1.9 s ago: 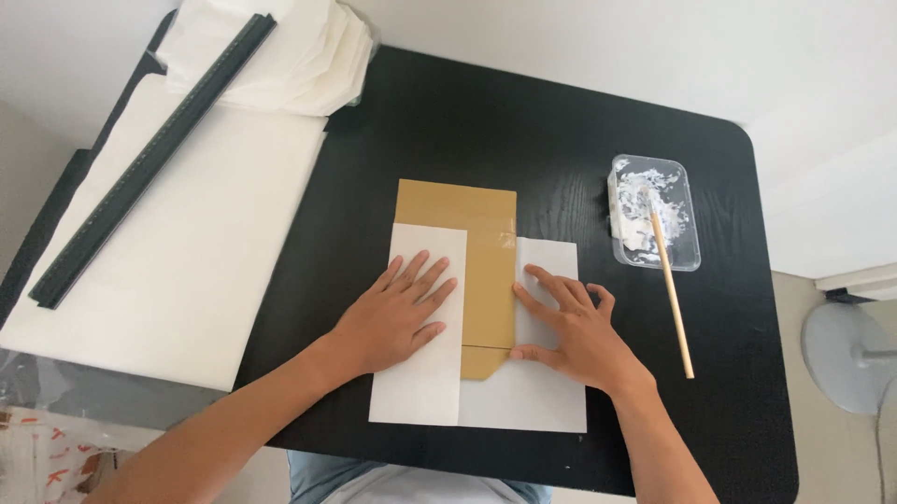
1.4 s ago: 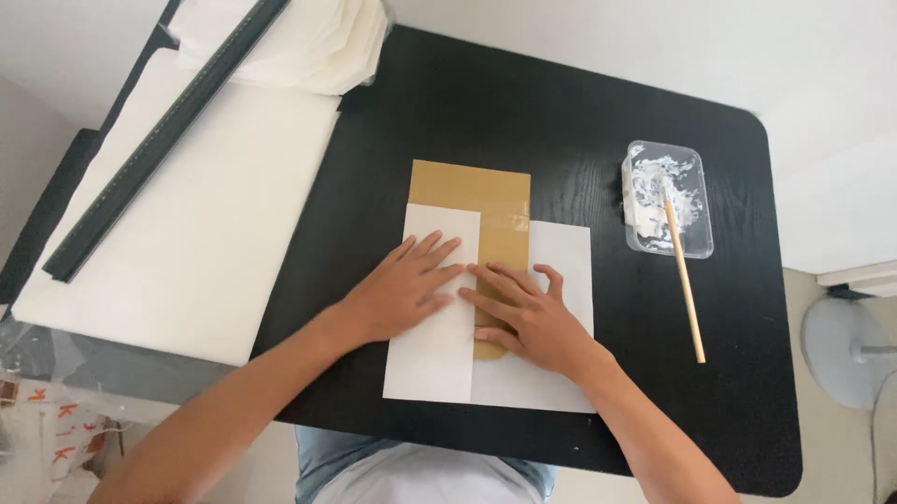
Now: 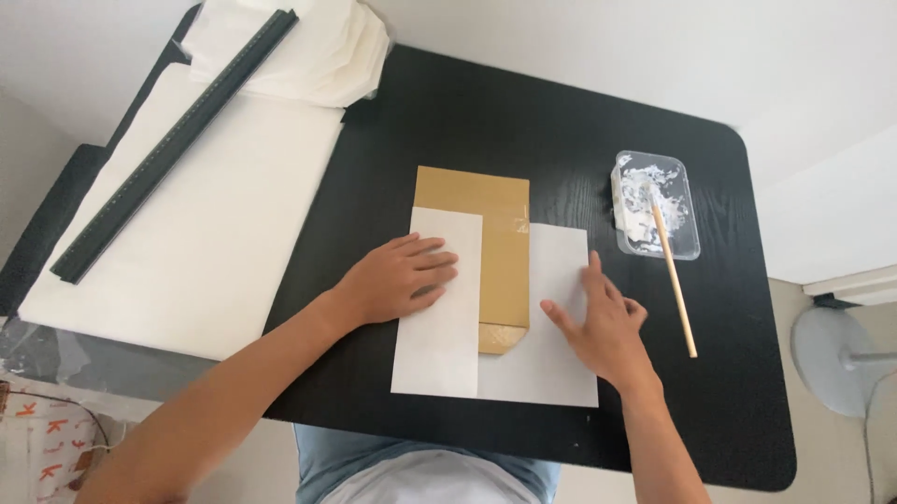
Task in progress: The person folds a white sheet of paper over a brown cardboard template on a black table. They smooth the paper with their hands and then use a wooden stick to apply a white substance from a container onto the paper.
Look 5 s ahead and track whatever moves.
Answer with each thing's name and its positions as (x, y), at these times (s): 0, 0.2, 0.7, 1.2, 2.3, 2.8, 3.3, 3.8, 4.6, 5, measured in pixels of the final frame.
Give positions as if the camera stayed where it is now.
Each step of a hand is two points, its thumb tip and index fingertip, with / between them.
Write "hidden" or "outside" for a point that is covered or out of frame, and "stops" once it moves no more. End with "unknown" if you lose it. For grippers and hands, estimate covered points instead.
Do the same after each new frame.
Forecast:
left hand: (443, 291)/(457, 272) (443, 291)/(457, 272) (440, 291)/(453, 274) (442, 291)/(454, 274) (445, 291)/(456, 273) (444, 292)/(453, 274) (415, 252)/(428, 242) (395, 252)/(420, 245) (354, 354)/(404, 359) (369, 415)/(397, 423)
right hand: (543, 301)/(593, 258) (540, 297)/(594, 249) (536, 322)/(586, 282) (568, 331)/(569, 318) (471, 299)/(462, 256) (449, 291)/(445, 273) (455, 312)/(456, 263) (458, 318)/(431, 243) (457, 316)/(435, 244) (458, 314)/(433, 236)

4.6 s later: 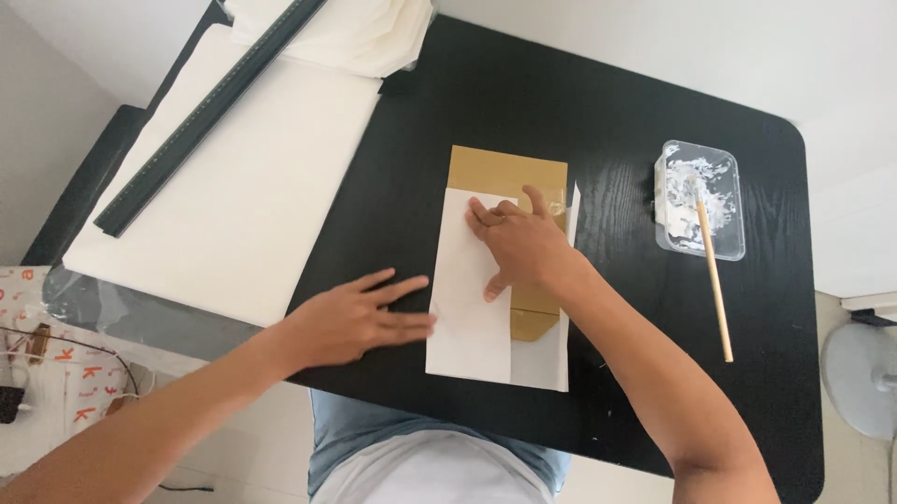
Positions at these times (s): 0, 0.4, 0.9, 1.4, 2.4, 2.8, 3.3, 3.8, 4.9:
left hand: (380, 327)/(429, 337) (392, 388)/(419, 399) (470, 256)/(466, 250) (468, 250)/(473, 248) (469, 246)/(472, 248) (471, 245)/(475, 246) (485, 259)/(514, 257) (486, 254)/(495, 257) (535, 246)/(546, 249)
right hand: (485, 299)/(468, 224) (486, 297)/(466, 216) (492, 271)/(492, 200) (611, 290)/(663, 258) (583, 309)/(642, 270) (482, 342)/(505, 279) (481, 355)/(489, 290) (567, 240)/(563, 213) (564, 248)/(587, 208)

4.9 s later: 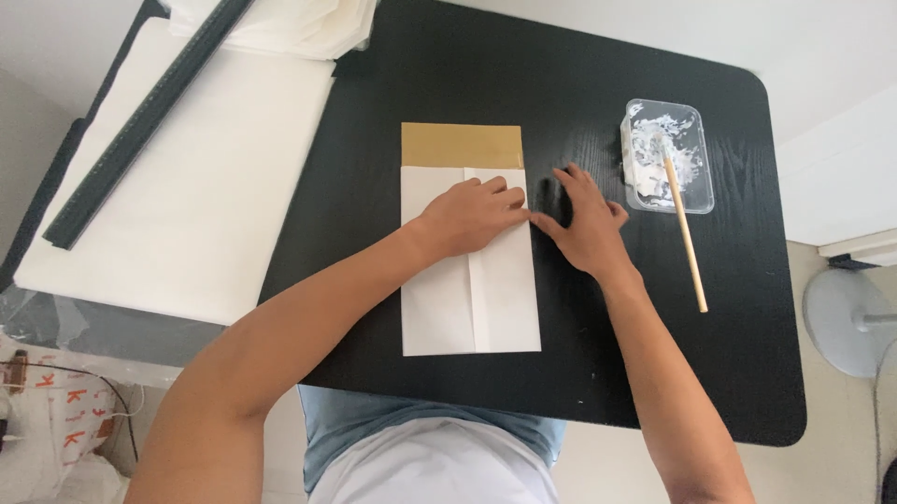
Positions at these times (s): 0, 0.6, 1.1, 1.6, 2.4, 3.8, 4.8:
brown cardboard template: (465, 214) (465, 212) (466, 213) (462, 216) (441, 216) (439, 217) (441, 227)
left hand: (505, 217)/(517, 219) (505, 223)/(527, 228) (503, 222)/(523, 224) (414, 234)/(418, 234) (488, 244)/(522, 240) (360, 333)/(406, 323) (435, 356)/(453, 339)
right hand: (534, 216)/(555, 174) (524, 284)/(572, 215) (530, 377)/(569, 266) (523, 257)/(535, 212) (597, 227)/(599, 183) (451, 281)/(436, 244) (463, 262)/(453, 217)

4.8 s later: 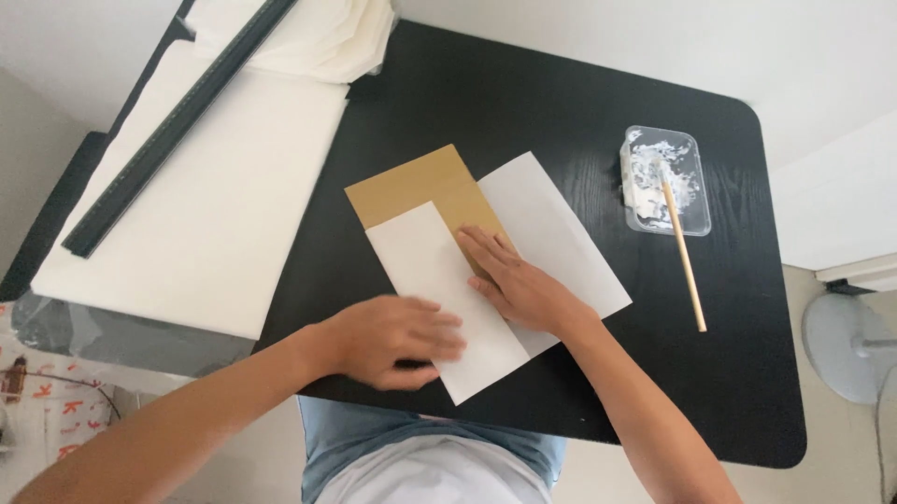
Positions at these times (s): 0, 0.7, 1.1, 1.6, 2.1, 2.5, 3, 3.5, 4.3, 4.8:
wooden glue brush: (681, 245) (682, 244) (766, 214) (780, 206) (760, 201) (746, 227) (730, 381) (719, 408) (768, 424) (744, 389)
left hand: (440, 371)/(457, 354) (501, 246)/(507, 243) (539, 225)/(539, 224) (533, 226)/(532, 229) (540, 241)/(538, 223) (542, 257)/(547, 263) (540, 299)/(575, 300) (538, 298)/(579, 306) (543, 295)/(578, 305) (538, 303)/(579, 308)
right hand: (467, 279)/(458, 235) (678, 305)/(732, 238) (792, 222)/(766, 214) (828, 214)/(799, 218) (790, 207)/(782, 211) (783, 241)/(777, 243) (738, 386)/(724, 374) (717, 408)/(711, 396) (748, 411)/(749, 405) (718, 377)/(716, 366)

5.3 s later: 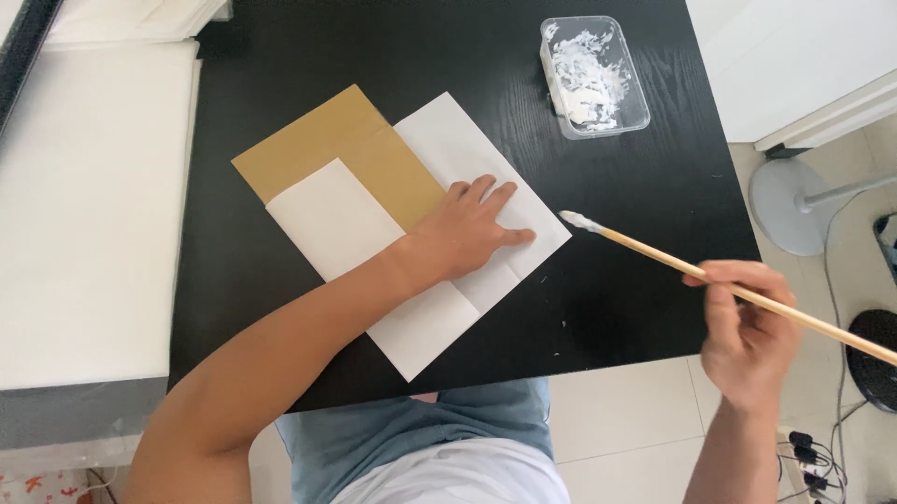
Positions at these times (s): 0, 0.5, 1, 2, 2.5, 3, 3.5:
wooden glue brush: (732, 288) (766, 249) (741, 119) (696, 109) (692, 103) (695, 98) (685, 104)
clear plastic glue container: (594, 77) (594, 77) (594, 77) (582, 65) stops
right hand: (715, 280)/(707, 274) (777, 244)/(777, 247) (723, 111)/(723, 116) (684, 101)/(679, 102) (698, 95)/(691, 99) (692, 84)/(680, 98) (697, 92)/(679, 105)

